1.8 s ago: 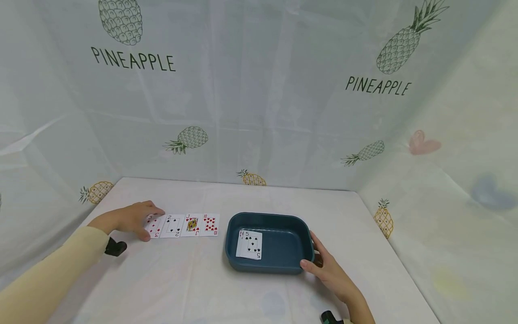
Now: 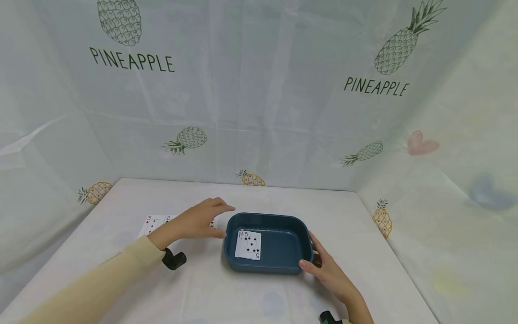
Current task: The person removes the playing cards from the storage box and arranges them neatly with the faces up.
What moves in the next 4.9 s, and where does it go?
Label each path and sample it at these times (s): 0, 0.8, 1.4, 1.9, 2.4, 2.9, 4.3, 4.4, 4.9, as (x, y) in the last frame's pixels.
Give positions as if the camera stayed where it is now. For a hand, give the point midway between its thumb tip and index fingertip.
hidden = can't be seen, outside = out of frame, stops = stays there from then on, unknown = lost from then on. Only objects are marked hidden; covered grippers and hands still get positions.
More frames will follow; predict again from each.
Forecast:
five of spades card: (249, 245) (249, 245) (252, 246) (252, 245) (252, 245) (254, 242) (250, 233) (248, 229) (222, 216)
left hand: (229, 225) (257, 243) (256, 248) (255, 248) (256, 249) (258, 246) (254, 236) (251, 232) (225, 219)

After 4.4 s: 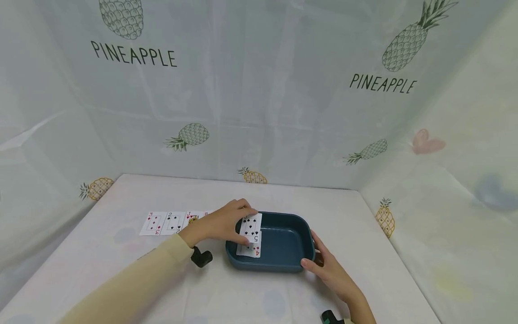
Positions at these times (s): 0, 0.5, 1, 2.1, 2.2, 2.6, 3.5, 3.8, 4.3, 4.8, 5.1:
five of spades card: (250, 228) (224, 214) (200, 219) (145, 222) (142, 223) (134, 224) stops
left hand: (254, 231) (227, 217) (201, 222) (146, 226) (142, 227) (132, 229) (131, 228) (131, 228) (131, 227) (146, 215) (163, 210)

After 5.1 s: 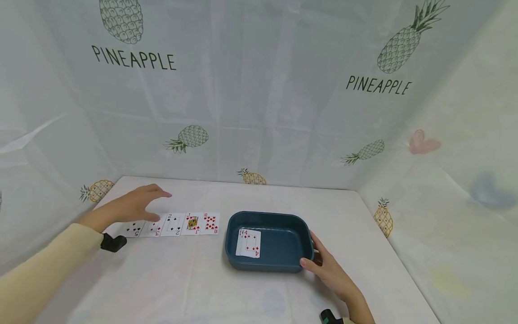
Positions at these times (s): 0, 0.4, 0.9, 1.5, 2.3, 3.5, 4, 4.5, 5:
four of diamonds card: (250, 243) (250, 243) (250, 243) (250, 243) (253, 244) (256, 244) (257, 242) (257, 233) (235, 222)
left hand: (163, 211) (192, 210) (228, 225) (253, 240) (256, 248) (261, 248) (263, 245) (264, 236) (240, 226)

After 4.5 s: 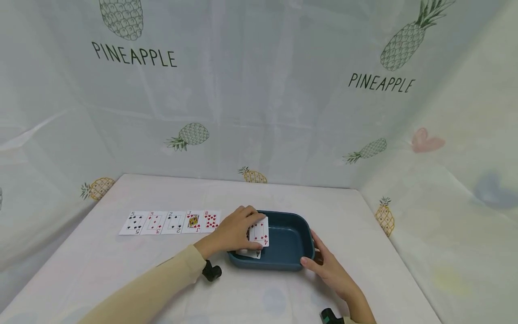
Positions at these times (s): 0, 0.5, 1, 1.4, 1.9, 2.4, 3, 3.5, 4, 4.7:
four of diamonds card: (258, 232) (235, 221) (214, 229) (207, 240) (207, 243) (206, 247) (206, 246) (206, 247) (207, 248) (206, 239)
left hand: (265, 235) (240, 224) (217, 233) (210, 243) (208, 248) (207, 251) (209, 251) (210, 252) (210, 252) (231, 230)

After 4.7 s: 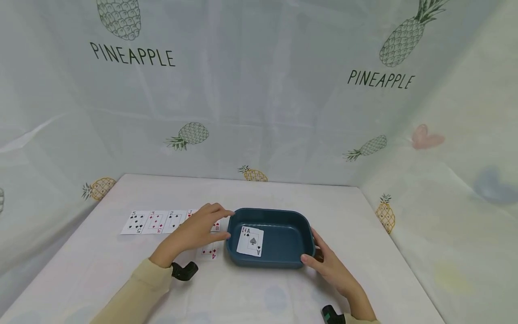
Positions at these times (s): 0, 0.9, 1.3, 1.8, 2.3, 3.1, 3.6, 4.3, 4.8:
ace of spades card: (253, 241) (254, 241) (253, 242) (255, 243) (258, 238) (260, 235) (259, 235) (260, 235) (261, 229)
left hand: (231, 229) (256, 246) (255, 245) (258, 246) (261, 243) (263, 239) (263, 239) (264, 238) (263, 233)

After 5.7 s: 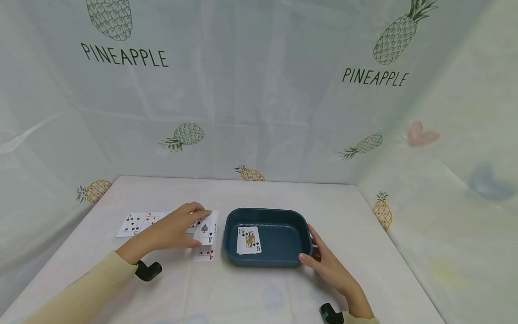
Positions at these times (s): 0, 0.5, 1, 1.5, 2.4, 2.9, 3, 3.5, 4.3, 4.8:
ace of spades card: (205, 229) (184, 243) (183, 248) (183, 248) (182, 242) stops
left hand: (205, 231) (184, 247) (183, 254) (185, 253) (221, 232) (250, 240) (251, 242) (253, 245) (258, 242) (260, 242)

